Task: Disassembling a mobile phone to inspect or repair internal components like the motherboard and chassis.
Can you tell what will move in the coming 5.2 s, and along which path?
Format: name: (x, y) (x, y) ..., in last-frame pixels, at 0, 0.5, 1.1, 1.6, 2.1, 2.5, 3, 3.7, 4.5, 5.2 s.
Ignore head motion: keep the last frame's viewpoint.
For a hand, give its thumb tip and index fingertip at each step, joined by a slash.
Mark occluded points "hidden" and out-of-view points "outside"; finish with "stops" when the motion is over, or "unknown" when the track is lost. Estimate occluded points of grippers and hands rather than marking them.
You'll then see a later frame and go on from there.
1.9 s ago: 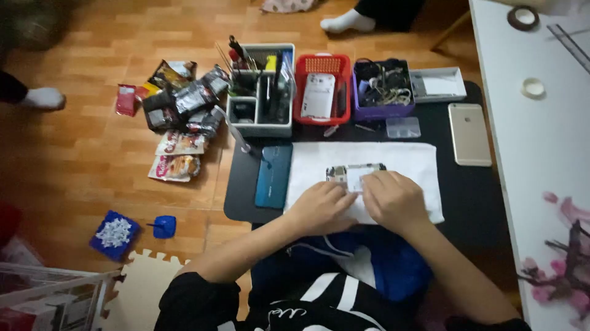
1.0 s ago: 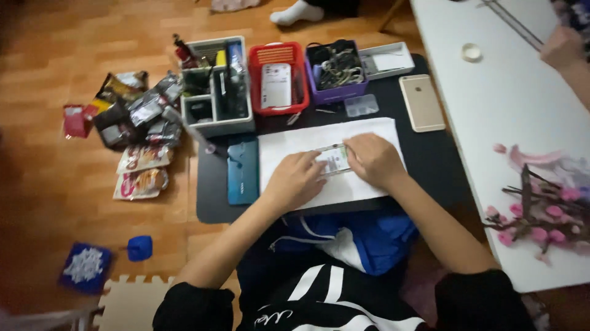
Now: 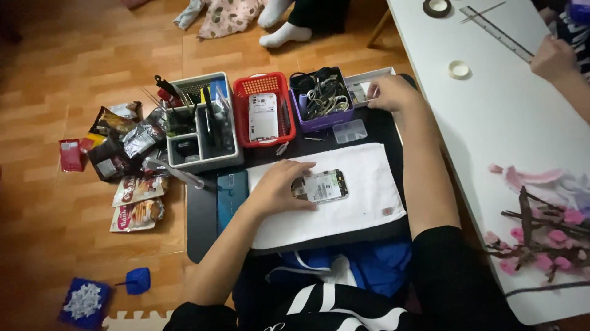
green phone motherboard: (360, 91) (362, 95) (383, 59) (300, 166) (300, 180) (301, 188) (292, 186) (294, 196) (301, 187) (294, 196)
left hand: (313, 212)/(314, 166) (315, 210)/(313, 168) (313, 193)/(308, 166) (270, 148)/(288, 149) (291, 165)/(294, 160) (298, 176)/(298, 173) (300, 194)/(296, 159) (294, 212)/(296, 174) (298, 190)/(298, 177) (285, 184)/(286, 189)
right hand: (370, 104)/(370, 97) (369, 100)/(374, 95) (401, 40)/(410, 39) (319, 144)/(319, 138) (315, 162)/(317, 158) (311, 171)/(312, 166) (309, 186)/(308, 178) (315, 206)/(305, 196) (314, 168)/(316, 169) (305, 175)/(305, 173)

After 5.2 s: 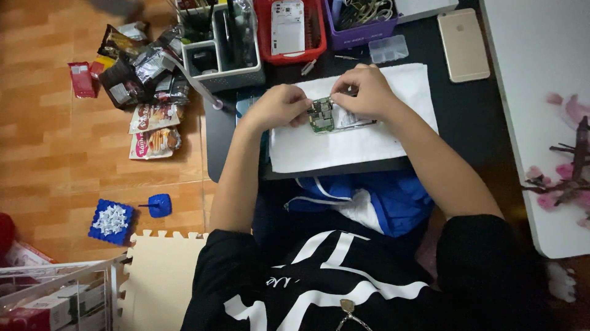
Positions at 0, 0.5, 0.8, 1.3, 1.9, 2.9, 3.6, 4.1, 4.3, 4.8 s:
left hand: (311, 104)/(311, 111) (309, 103)/(309, 108) (309, 102)/(307, 107) (309, 103)/(307, 110) (312, 105)/(302, 115) (327, 132)/(324, 107) (335, 134)/(332, 96) (338, 133)/(339, 100) (338, 135)/(339, 102) (335, 139)/(340, 106)
right hand: (332, 96)/(332, 94) (339, 99)/(333, 94) (337, 98)/(331, 95) (340, 99)/(334, 96) (339, 98)/(333, 100) (342, 99)/(342, 101) (357, 98)/(356, 96) (358, 102)/(359, 99) (358, 103)/(359, 100) (363, 102)/(361, 103)

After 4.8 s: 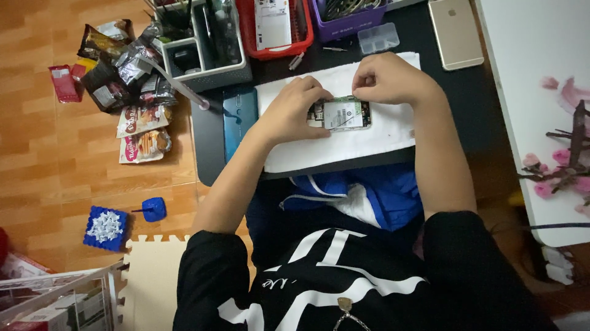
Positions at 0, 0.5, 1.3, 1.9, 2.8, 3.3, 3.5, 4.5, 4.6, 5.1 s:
left hand: (328, 135)/(332, 100) (328, 135)/(332, 100) (327, 136)/(333, 102) (325, 137)/(331, 105) (328, 136)/(334, 103) (327, 137)/(332, 103) (324, 138)/(324, 103) (320, 137)/(317, 105) (320, 138)/(317, 105) (312, 141)/(316, 113)
right hand: (356, 94)/(353, 96) (355, 93)/(352, 94) (352, 95)/(348, 92) (355, 103)/(348, 90) (352, 97)/(348, 90) (350, 94)/(347, 91) (348, 93)/(347, 91) (334, 104)/(339, 101) (335, 104)/(338, 100) (338, 120)/(341, 114)

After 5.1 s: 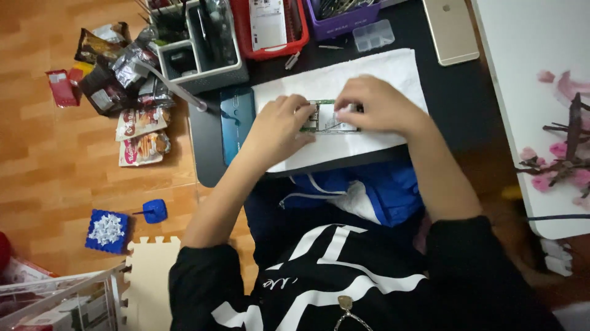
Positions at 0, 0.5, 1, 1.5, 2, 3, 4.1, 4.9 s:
left hand: (309, 139)/(312, 110) (324, 160)/(315, 126) (331, 159)/(325, 126) (346, 160)/(338, 128) (350, 158)/(345, 128) (352, 152)/(355, 126) stops
right hand: (334, 117)/(338, 111) (345, 121)/(351, 122) (344, 125)/(351, 128) (343, 124)/(351, 126) (358, 119)/(362, 125) (382, 119)/(371, 121) (366, 121)/(372, 121) (381, 122)/(375, 122)

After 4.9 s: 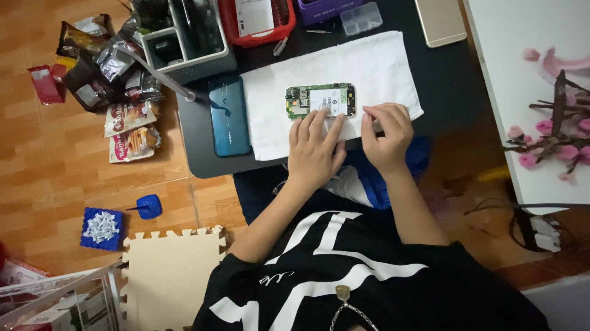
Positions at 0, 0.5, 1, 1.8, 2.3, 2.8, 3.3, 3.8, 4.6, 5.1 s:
right hand: (368, 110)/(361, 110) (362, 115)/(354, 115) (366, 107)/(357, 105) (336, 81)/(336, 81) (335, 80)/(337, 81) (335, 83)/(334, 82) (337, 88)/(334, 86) (337, 83)/(335, 84) (335, 82)/(339, 85) (335, 83)/(335, 83)

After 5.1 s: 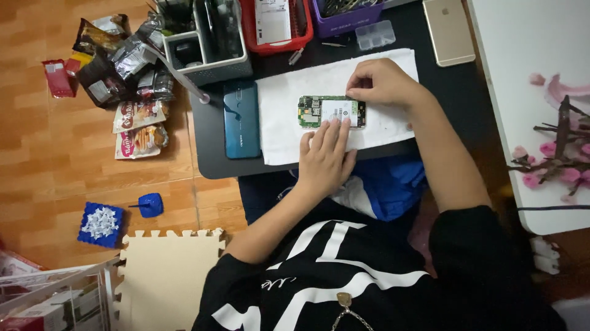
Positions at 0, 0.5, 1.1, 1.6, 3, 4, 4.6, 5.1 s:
left hand: (354, 148)/(347, 119) (368, 129)/(347, 99) (362, 128)/(346, 104) (358, 128)/(347, 104) (354, 124)/(347, 100) (352, 123)/(349, 101) stops

